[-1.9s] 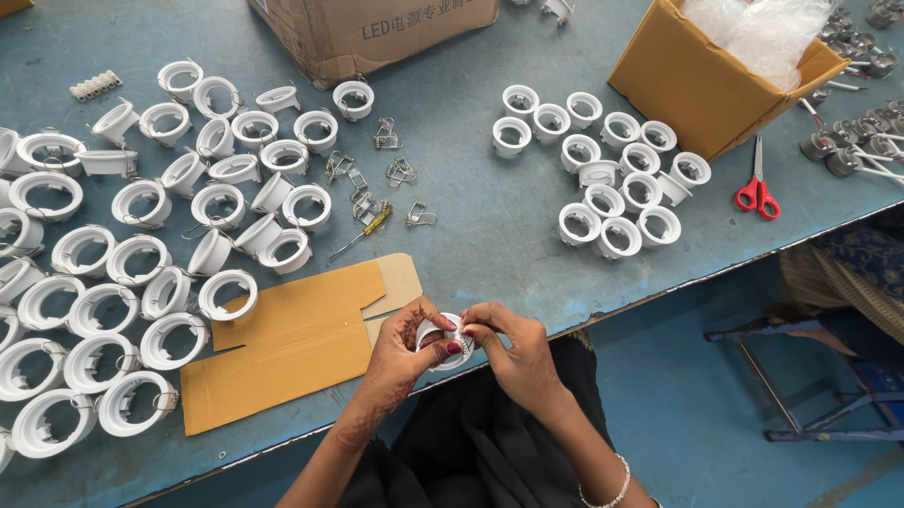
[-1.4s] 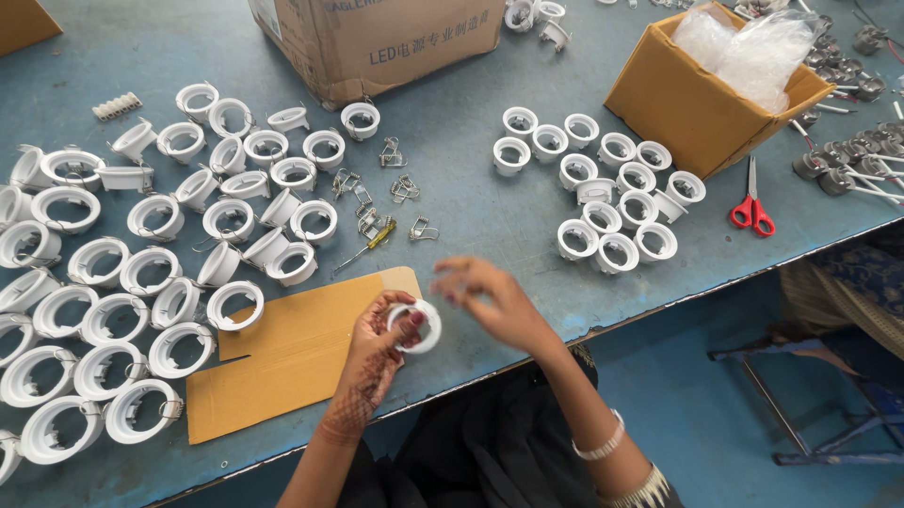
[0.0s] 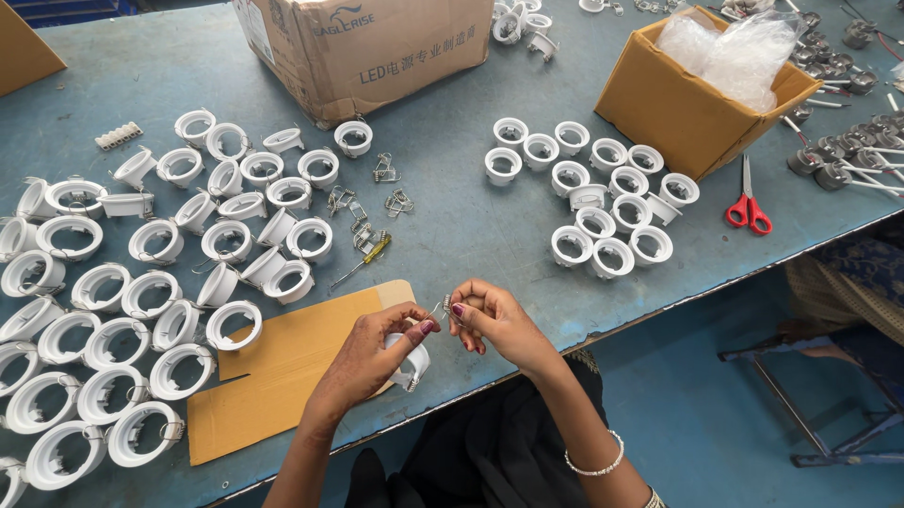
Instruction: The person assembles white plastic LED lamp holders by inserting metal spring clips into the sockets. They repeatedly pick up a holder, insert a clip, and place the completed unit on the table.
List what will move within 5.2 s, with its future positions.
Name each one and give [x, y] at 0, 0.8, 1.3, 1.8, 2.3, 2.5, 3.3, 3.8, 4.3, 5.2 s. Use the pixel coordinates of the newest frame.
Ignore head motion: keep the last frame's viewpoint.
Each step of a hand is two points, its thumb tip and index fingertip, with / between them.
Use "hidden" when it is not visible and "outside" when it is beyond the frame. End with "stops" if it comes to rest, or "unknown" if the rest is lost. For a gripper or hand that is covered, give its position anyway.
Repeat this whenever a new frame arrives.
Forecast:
white plastic lamp holder: [408, 361] [397, 367] [420, 376] [421, 386] [432, 391] [434, 391] [418, 393] [411, 402] [411, 397] [428, 392]
metal spring clip: [448, 306] [434, 321] [450, 349] [445, 335] [448, 332] [448, 333] [447, 348] [451, 350] [445, 338] [455, 334]
metal spring clip: [439, 308] [425, 321] [445, 335] [438, 334] [443, 331] [441, 331] [437, 348] [442, 350] [439, 342] [446, 341]
left hand: [427, 330]/[429, 331] [412, 328]/[414, 334] [439, 340]/[435, 351] [446, 343]/[439, 343] [445, 332]/[445, 348] [443, 333]/[446, 350] [434, 337]/[429, 360] [434, 344]/[428, 368] [441, 340]/[430, 357] [445, 352]/[445, 342]
right hand: [456, 306]/[452, 310] [459, 335]/[451, 320] [459, 336]/[450, 323] [454, 342]/[446, 325] [452, 338]/[455, 330] [455, 339]/[454, 330] [466, 338]/[454, 351] [457, 355]/[447, 344] [457, 340]/[448, 328] [465, 334]/[451, 326]

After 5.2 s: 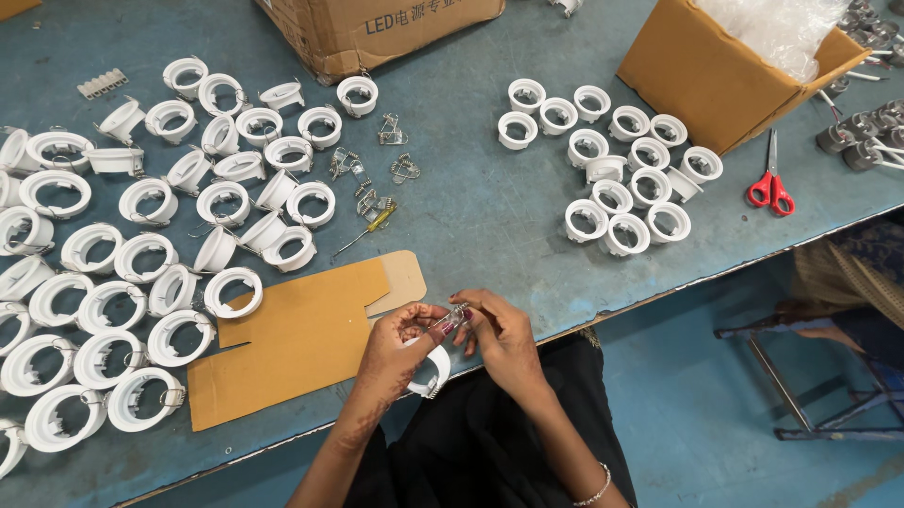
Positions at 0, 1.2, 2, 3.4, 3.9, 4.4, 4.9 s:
white plastic lamp holder: [428, 368] [436, 368] [428, 365] [440, 387] [430, 380] [440, 379] [422, 349]
metal spring clip: [459, 313] [469, 316] [463, 322] [464, 328] [467, 327] [465, 333] [472, 295]
metal spring clip: [449, 320] [443, 323] [432, 322] [431, 342] [436, 338] [447, 328] [437, 302]
left hand: [446, 328]/[446, 318] [459, 329]/[460, 310] [444, 324]/[445, 324] [454, 337]/[457, 332] [454, 346]/[458, 332] [444, 324]/[443, 329] [428, 305]/[435, 295]
right hand: [469, 312]/[453, 302] [476, 318]/[465, 305] [475, 321]/[464, 314] [468, 328]/[459, 323] [471, 324]/[463, 319] [468, 334]/[460, 328] [477, 287]/[468, 273]

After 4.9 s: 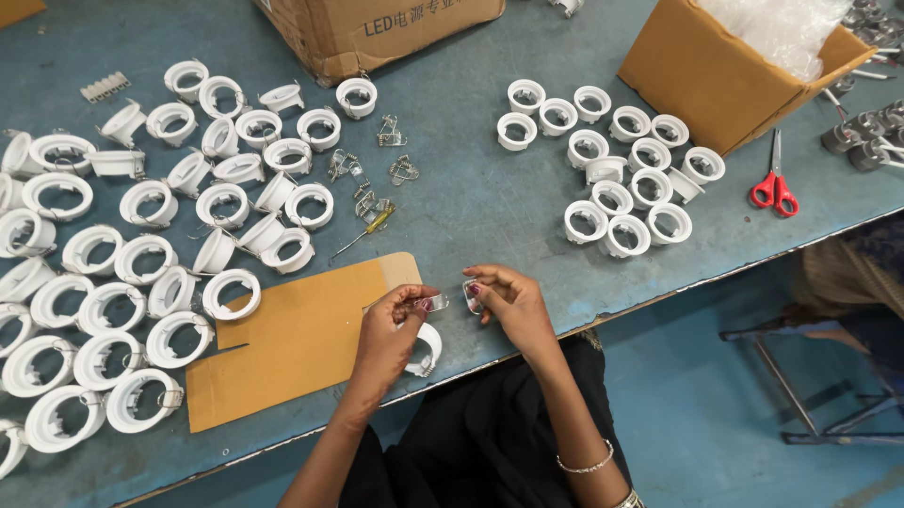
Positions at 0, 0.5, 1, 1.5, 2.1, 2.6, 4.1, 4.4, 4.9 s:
white plastic lamp holder: [421, 349] [439, 353] [438, 345] [446, 306] [431, 283] [431, 293] [431, 322] [447, 328] [446, 324]
metal spring clip: [472, 295] [483, 317] [457, 295] [494, 286] [487, 289] [470, 307] [460, 335] [458, 346] [456, 339]
left hand: [427, 305]/[434, 295] [470, 320]/[476, 297] [453, 301]/[447, 302] [417, 307]/[446, 277] [419, 287]/[432, 254] [414, 294]/[431, 254] [396, 281]/[459, 310] [427, 308]/[463, 325] [443, 309]/[455, 317]
right hand: [476, 287]/[468, 273] [484, 313]/[468, 307] [461, 310]/[461, 283] [494, 298]/[474, 296] [490, 304]/[472, 284] [478, 318]/[451, 314] [472, 344]/[455, 353] [464, 351]/[449, 363] [461, 346]/[443, 362]

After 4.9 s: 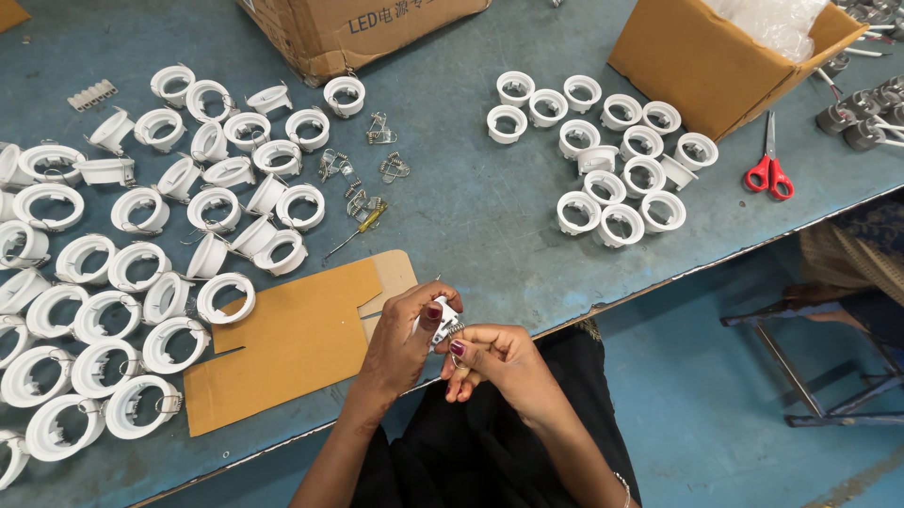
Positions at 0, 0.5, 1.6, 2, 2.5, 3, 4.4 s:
white plastic lamp holder: [442, 320] [444, 326] [439, 335] [436, 328] [446, 335] [453, 362] [448, 347]
metal spring clip: [453, 336] [460, 334] [467, 358] [462, 342] [461, 311] [461, 334] [466, 333]
left hand: [436, 306]/[452, 314] [482, 337]/[458, 322] [469, 325]/[452, 318] [459, 311]/[435, 288] [454, 295]/[450, 288] [468, 315]/[487, 330] [464, 321]/[461, 331]
right hand: [458, 343]/[441, 359] [462, 350]/[448, 361] [467, 342]/[455, 345] [460, 328]/[456, 326] [463, 310]/[466, 308] [469, 322]/[460, 316] [470, 329]/[476, 345]

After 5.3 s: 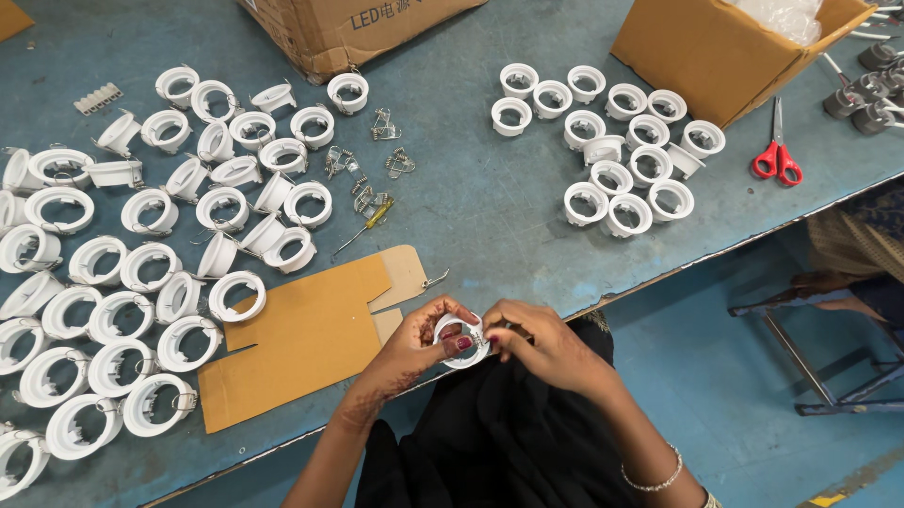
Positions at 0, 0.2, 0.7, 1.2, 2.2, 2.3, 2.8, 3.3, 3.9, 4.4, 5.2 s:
white plastic lamp holder: [460, 340] [463, 347] [461, 351] [441, 343] [303, 293] stops
white plastic lamp holder: [586, 203] [586, 203] [586, 203] [586, 203] [586, 203] [586, 203] [586, 203] [586, 203] [552, 226] [481, 310] [479, 327]
metal spring clip: [480, 339] [480, 344] [480, 341] [459, 337] hidden hidden hidden hidden hidden hidden hidden
metal spring clip: [436, 279] [436, 279] [436, 279] [436, 279] [450, 317] [457, 317] [459, 321] [527, 279] [588, 267] [496, 321] [492, 355]
left hand: [470, 345]/[474, 326] [477, 349]/[476, 333] [474, 353]/[463, 341] [446, 340]/[437, 308] [446, 319]/[448, 301] [454, 319]/[453, 303] [456, 311]/[459, 310] [526, 267]/[520, 255] [562, 232]/[544, 229] [448, 280]/[497, 285] [482, 315]/[495, 307]
right hand: [490, 330]/[488, 335] [491, 336]/[489, 327] [488, 333]/[487, 330] [478, 354]/[461, 331] [457, 319]/[445, 316] [459, 318]/[452, 314] [466, 319]/[460, 315] [524, 292]/[509, 279] [589, 278]/[569, 280] [520, 331]/[496, 344] [507, 347]/[488, 367]

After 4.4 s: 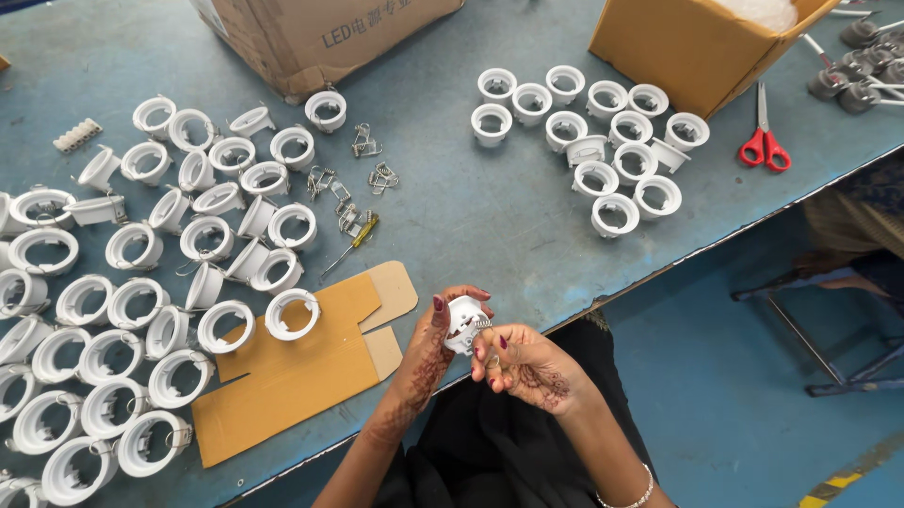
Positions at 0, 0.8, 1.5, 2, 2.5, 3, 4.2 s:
white plastic lamp holder: [465, 323] [460, 340] [466, 363] [458, 349] [453, 345] [465, 368] [465, 354]
metal spring clip: [484, 332] [482, 366] [492, 390] [483, 378] [471, 337] [473, 331] [481, 348]
left hand: [431, 295]/[484, 295] [464, 328]/[481, 319] [501, 372]/[482, 344] [489, 342]/[467, 320] [460, 311]/[452, 296] [469, 318]/[492, 319] [478, 336]/[480, 339]
right hand: [508, 340]/[486, 355] [496, 358]/[479, 379] [494, 381]/[481, 401] [487, 354]/[472, 360] [476, 327]/[474, 329] [479, 330]/[474, 321] [489, 347]/[489, 361]

